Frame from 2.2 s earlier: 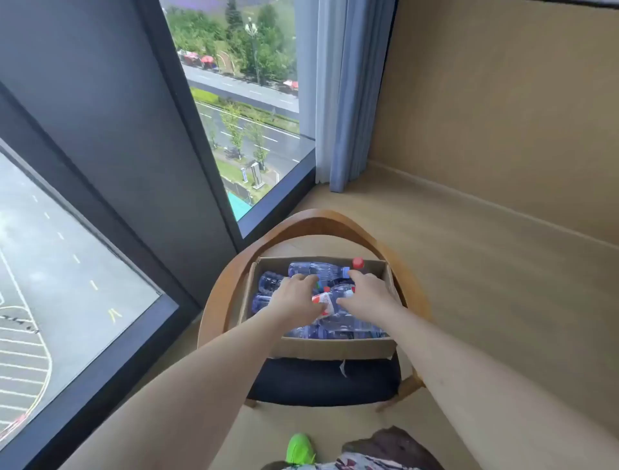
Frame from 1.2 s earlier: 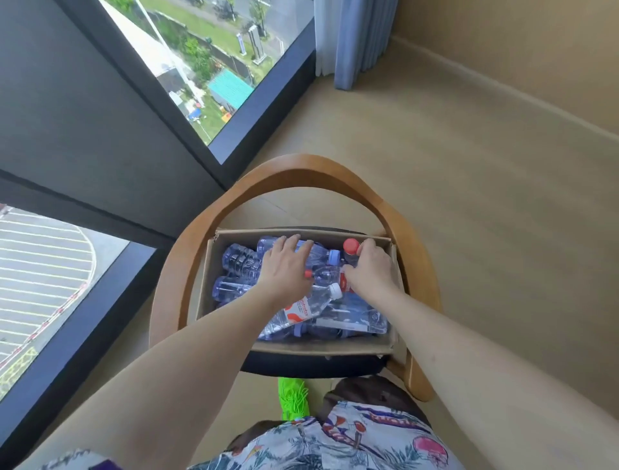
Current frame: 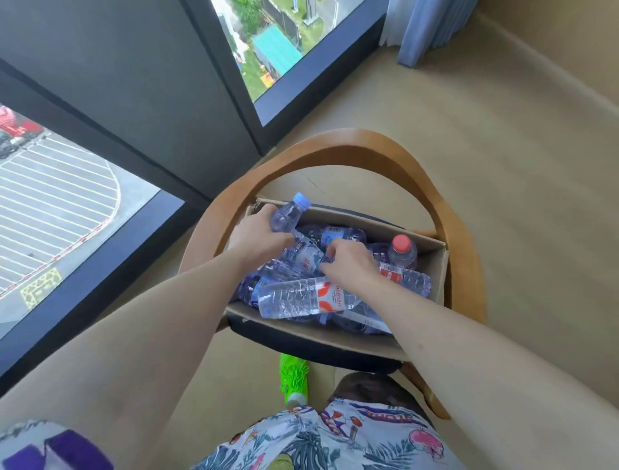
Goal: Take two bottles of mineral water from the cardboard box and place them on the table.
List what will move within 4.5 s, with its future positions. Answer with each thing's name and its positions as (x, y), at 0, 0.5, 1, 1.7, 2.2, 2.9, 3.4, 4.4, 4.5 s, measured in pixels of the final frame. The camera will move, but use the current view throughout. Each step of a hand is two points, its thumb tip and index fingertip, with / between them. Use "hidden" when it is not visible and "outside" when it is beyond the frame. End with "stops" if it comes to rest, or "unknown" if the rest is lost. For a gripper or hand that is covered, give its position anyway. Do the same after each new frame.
clear water bottle with blue cap: (284, 219) (259, 227) (226, 245) (188, 211) outside hidden hidden hidden hidden
clear water bottle with blue cap: hidden hidden (261, 262) (281, 220) (100, 235) hidden hidden hidden hidden
left hand: (291, 239)/(281, 223) (270, 238)/(263, 225) (239, 244)/(232, 236) (209, 205)/(196, 197) outside unknown
right hand: (328, 263)/(330, 258) (270, 275)/(284, 264) (265, 278)/(277, 269) (250, 195)/(261, 197) outside/(31, 193) unknown

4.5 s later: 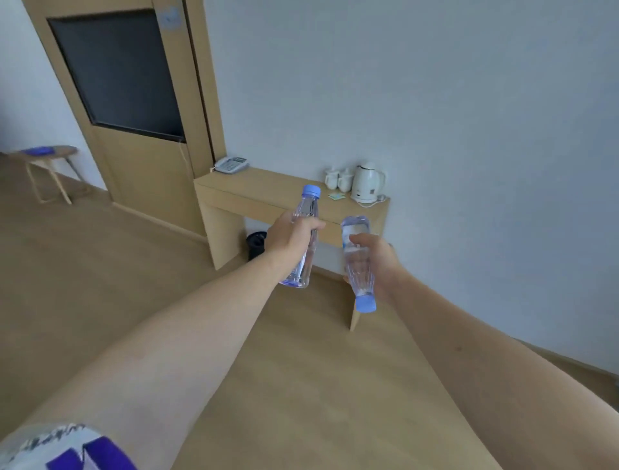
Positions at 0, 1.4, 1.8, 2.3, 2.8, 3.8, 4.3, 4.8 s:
clear water bottle with blue cap: (303, 238) (284, 130) (292, 130) (285, 133) (290, 142) (299, 139) stops
clear water bottle with blue cap: (359, 264) (304, 140) (308, 137) (295, 139) (296, 139) (303, 136) stops
left hand: (322, 220)/(311, 224) (292, 141)/(288, 144) (299, 146)/(296, 148) (300, 160)/(297, 161) (302, 167)/(301, 167) (312, 162)/(313, 161) stops
right hand: (348, 240)/(348, 247) (305, 148)/(305, 155) (306, 154)/(310, 157) (304, 168)/(309, 166) (310, 165)/(313, 164) (318, 160)/(320, 160) stops

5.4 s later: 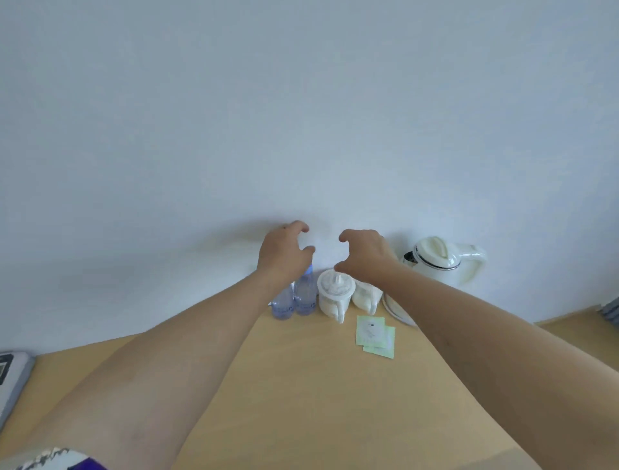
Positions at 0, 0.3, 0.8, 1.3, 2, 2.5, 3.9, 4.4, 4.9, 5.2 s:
left hand: (310, 246)/(305, 229) (435, 266)/(429, 240) outside unknown
right hand: (338, 264)/(340, 237) (458, 300)/(470, 274) outside unknown

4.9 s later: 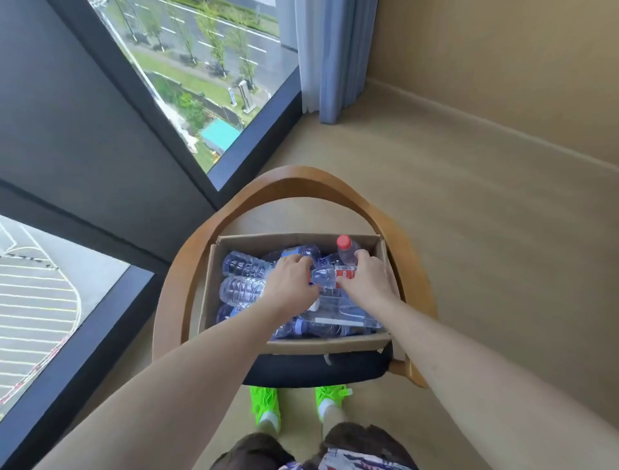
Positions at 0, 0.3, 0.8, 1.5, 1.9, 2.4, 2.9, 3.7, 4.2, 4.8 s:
water bottle with red cap and red label: (333, 277) (330, 271) (334, 271) (348, 188) (353, 142) (509, 256) hidden hidden hidden hidden
water bottle with red cap and red label: (347, 252) (346, 252) (353, 253) (386, 171) (428, 152) outside hidden hidden hidden hidden
left hand: (316, 283)/(309, 269) (328, 278)/(321, 264) (333, 282)/(328, 259) (346, 151)/(343, 160) (415, 117)/(380, 111) outside/(591, 211) unknown
right hand: (337, 275)/(355, 257) (335, 262)/(359, 243) (343, 254)/(361, 244) (376, 159)/(387, 162) (420, 71)/(420, 110) outside unknown

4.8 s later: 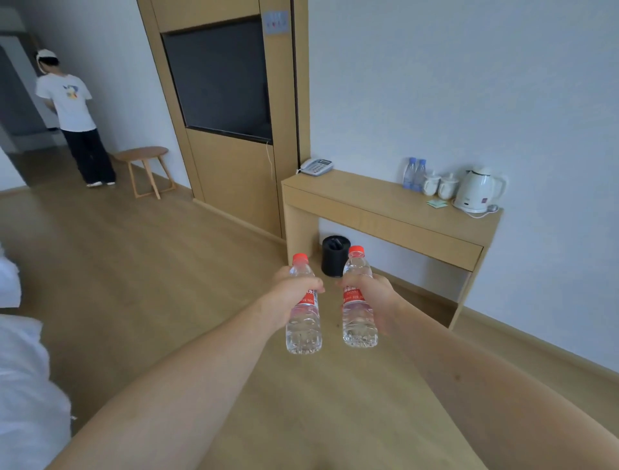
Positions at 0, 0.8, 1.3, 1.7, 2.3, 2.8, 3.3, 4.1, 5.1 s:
water bottle with red cap and red label: (303, 304) (338, 202) (345, 163) (356, 163) (374, 160) (383, 162) (386, 160) stops
water bottle with red cap and red label: (358, 297) (370, 203) (367, 164) (374, 159) (391, 160) (393, 159) stops
left hand: (323, 291)/(308, 277) (350, 197)/(344, 191) (357, 160)/(352, 157) (368, 151)/(362, 158) (384, 151)/(381, 155) (387, 160)/(387, 159) (389, 160)/(392, 158) (393, 159)/(396, 155) (394, 151)/(396, 147)
right hand: (338, 287)/(347, 284) (358, 197)/(366, 201) (358, 158)/(367, 167) (373, 147)/(373, 162) (386, 156)/(390, 160) (394, 160)/(397, 158) (399, 159)/(397, 159) (401, 159)/(403, 159) (401, 150)/(405, 148)

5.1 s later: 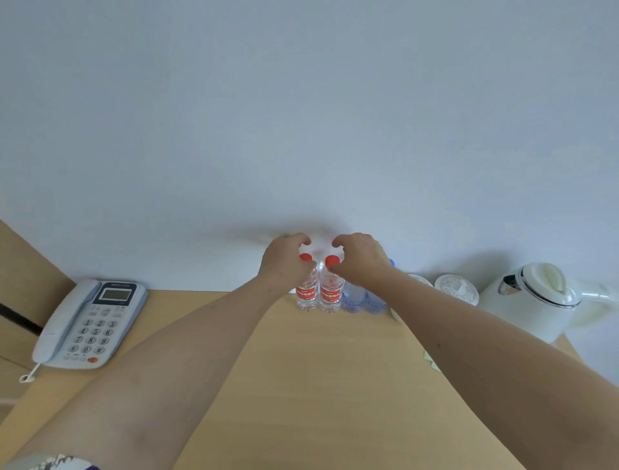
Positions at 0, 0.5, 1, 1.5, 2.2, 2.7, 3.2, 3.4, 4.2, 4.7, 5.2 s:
left hand: (312, 261)/(308, 242) (366, 260)/(365, 231) (523, 457)/(537, 396) unknown
right hand: (331, 257)/(333, 240) (390, 280)/(402, 249) outside unknown

